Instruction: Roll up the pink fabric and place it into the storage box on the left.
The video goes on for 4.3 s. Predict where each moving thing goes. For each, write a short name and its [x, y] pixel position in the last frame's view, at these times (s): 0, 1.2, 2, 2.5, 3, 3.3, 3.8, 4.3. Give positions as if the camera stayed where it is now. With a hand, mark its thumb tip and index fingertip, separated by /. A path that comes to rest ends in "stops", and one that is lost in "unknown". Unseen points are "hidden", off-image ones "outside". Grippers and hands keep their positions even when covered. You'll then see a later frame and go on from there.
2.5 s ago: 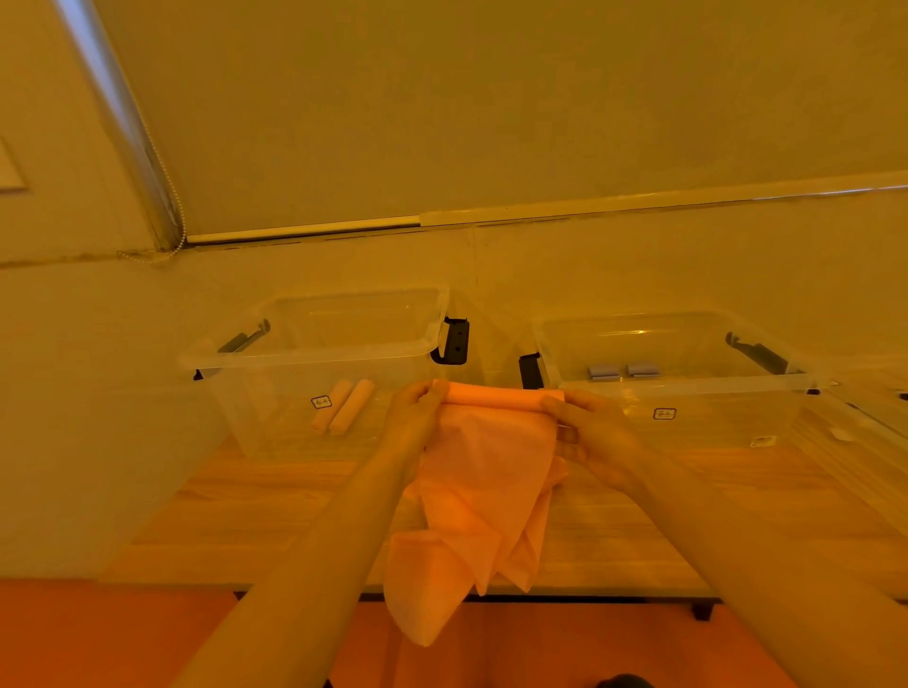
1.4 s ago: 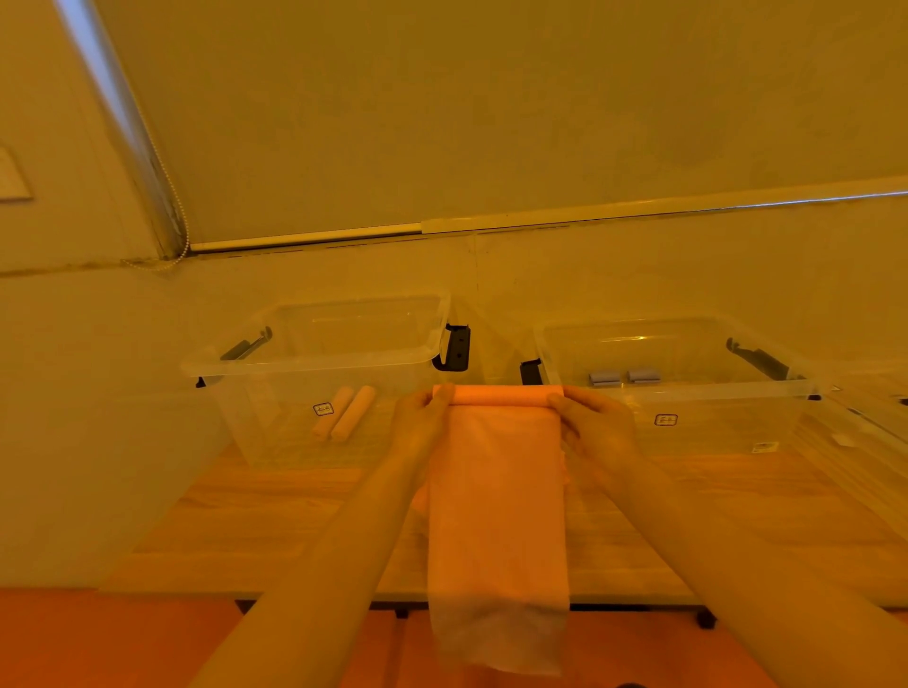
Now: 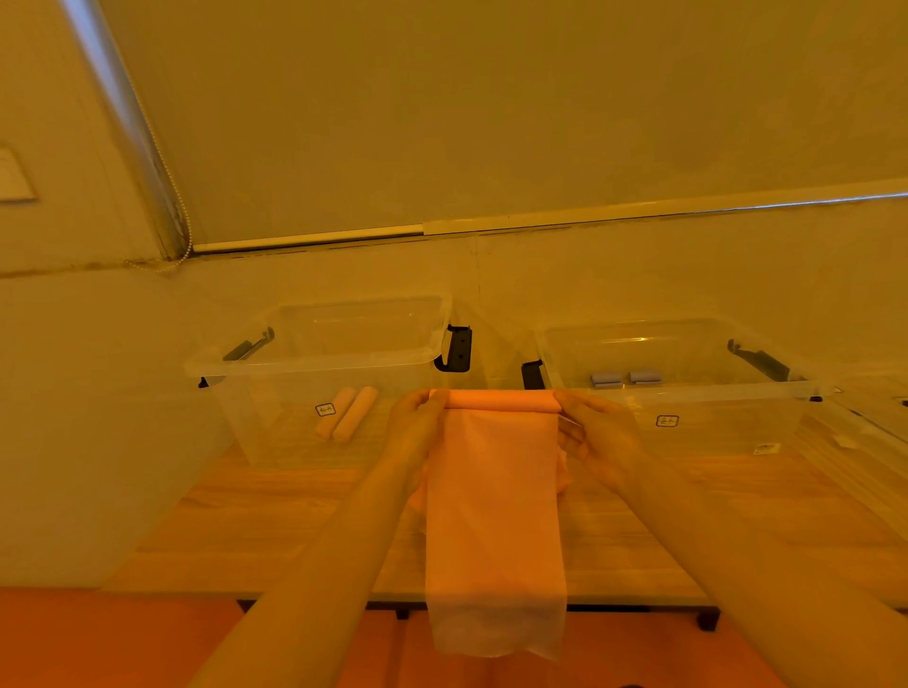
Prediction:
pink fabric strip: [495, 496] [503, 501] [507, 503] [516, 501] stops
left hand: [441, 388]/[429, 386] [450, 406]/[447, 398] [447, 405]/[447, 403] [467, 416]/[462, 416] [467, 423]/[464, 405] [466, 414]/[460, 414] [460, 416]/[458, 410] [464, 426]/[466, 414]
right hand: [555, 396]/[556, 391] [548, 406]/[548, 393] [540, 419]/[540, 405] [546, 419]/[550, 407] [542, 420]/[538, 414] [548, 428]/[547, 406] [547, 412]/[544, 411] [546, 420]/[541, 420]

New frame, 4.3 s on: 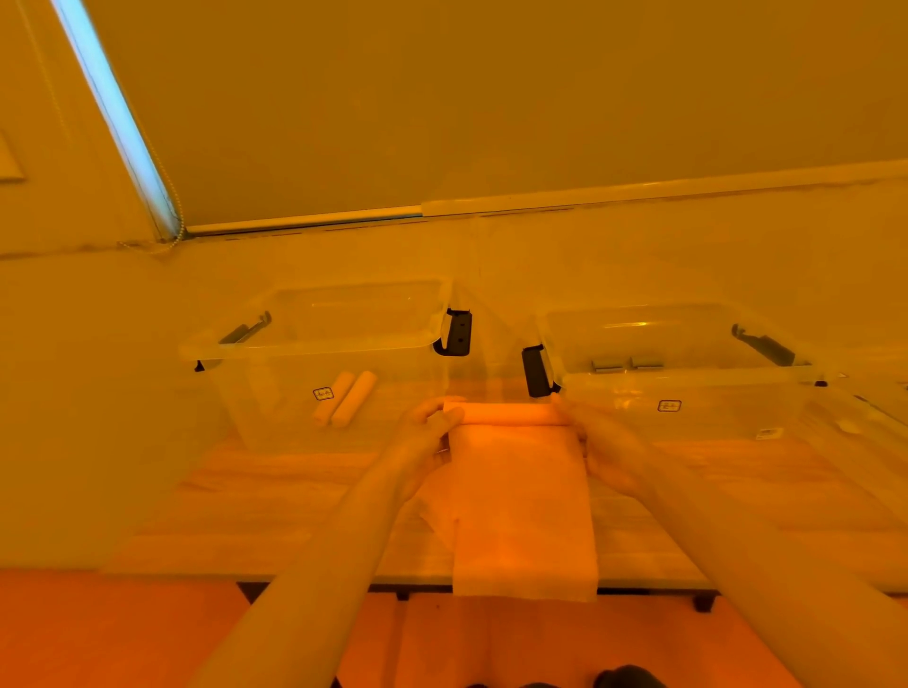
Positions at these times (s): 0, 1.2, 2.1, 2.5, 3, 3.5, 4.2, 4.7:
pink fabric strip: [519, 485] [514, 463] [514, 451] [513, 449] [507, 451] stops
left hand: [464, 410]/[466, 398] [456, 415]/[459, 406] [455, 415]/[457, 417] [460, 417]/[458, 416] [457, 414]/[457, 416] [454, 414]/[448, 418] [453, 421]/[454, 418] [456, 428]/[451, 421]
right hand: [546, 404]/[542, 405] [551, 411]/[542, 413] [544, 416]/[540, 416] [543, 415]/[545, 414] [542, 424]/[540, 410] [553, 409]/[542, 412] [545, 429]/[541, 423] [549, 432]/[547, 421]

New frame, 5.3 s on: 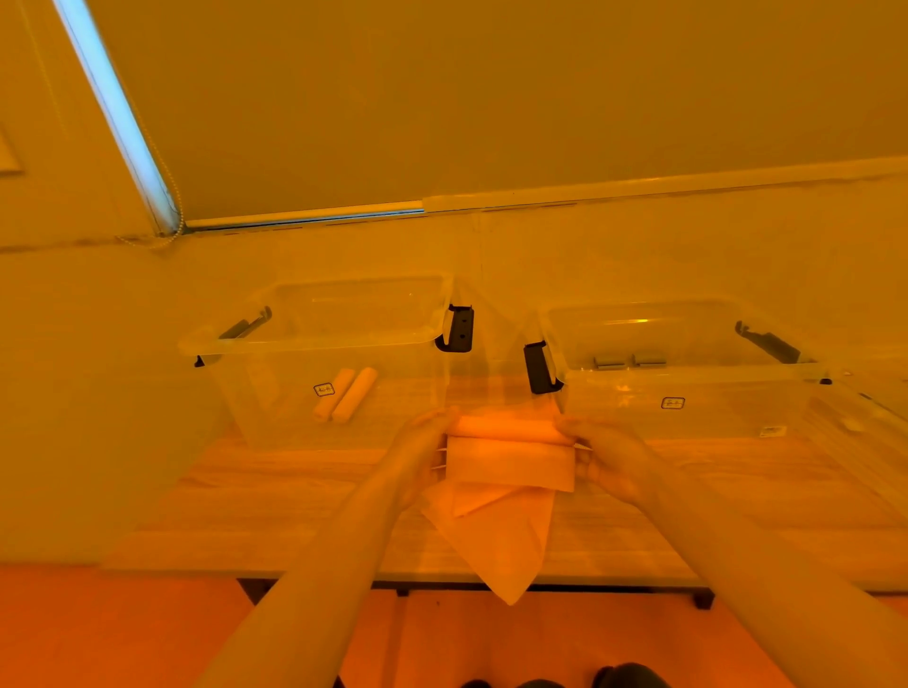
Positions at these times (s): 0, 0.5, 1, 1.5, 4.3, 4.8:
left hand: [461, 415]/[460, 412] [457, 430]/[463, 419] [468, 437]/[470, 428] [482, 458]/[487, 445] unknown
right hand: [549, 427]/[552, 416] [549, 428]/[542, 424] [549, 433]/[544, 416] [544, 409]/[541, 400] unknown

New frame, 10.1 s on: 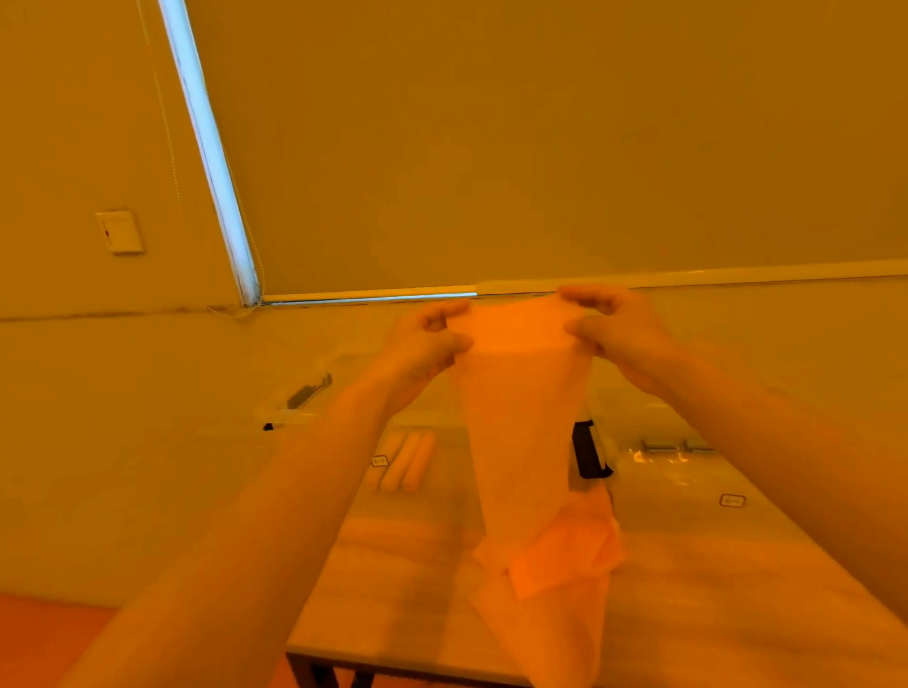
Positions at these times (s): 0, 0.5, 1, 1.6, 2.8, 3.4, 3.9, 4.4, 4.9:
pink fabric strip: [525, 433] [561, 574] [563, 601] [562, 588] [562, 592] [560, 582] [559, 587] [560, 590] [563, 595]
left hand: [465, 345]/[465, 306] [513, 560]/[519, 536] [503, 595]/[508, 556] [494, 541]/[495, 527] [506, 525]/[508, 520] [501, 511]/[505, 514] [501, 513]/[507, 512] [495, 512]/[501, 505] [489, 508]/[500, 514]
right hand: [573, 324]/[565, 288] [596, 551]/[587, 524] [609, 615]/[588, 571] [588, 531]/[588, 514] [591, 524]/[584, 516] [590, 506]/[580, 511] [590, 513]/[580, 512] [598, 514]/[586, 506] [606, 507]/[591, 514]

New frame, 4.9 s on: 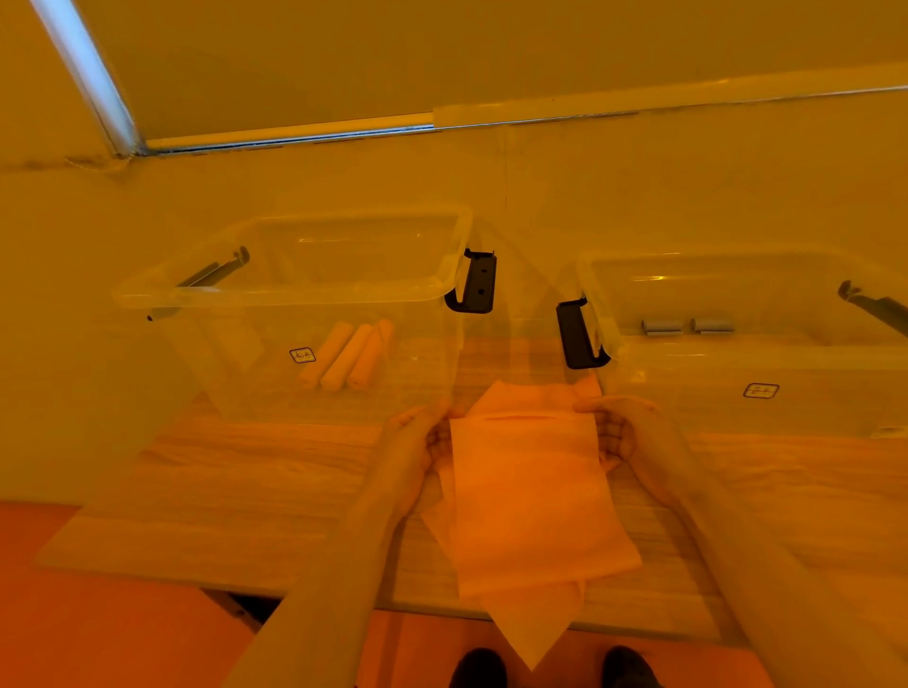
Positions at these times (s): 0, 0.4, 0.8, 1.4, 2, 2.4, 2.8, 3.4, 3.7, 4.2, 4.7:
left hand: [448, 405]/[460, 411] [464, 425]/[463, 415] [462, 420]/[458, 421] [458, 416]/[470, 421] [462, 421]/[464, 421] [463, 429]/[469, 419] [466, 430]/[468, 413] [459, 421]/[470, 416] [464, 423]/[467, 418] stops
right hand: [594, 398]/[574, 407] [580, 417]/[574, 396] [578, 412]/[573, 412] [589, 415]/[572, 410] [580, 418]/[574, 412] stops

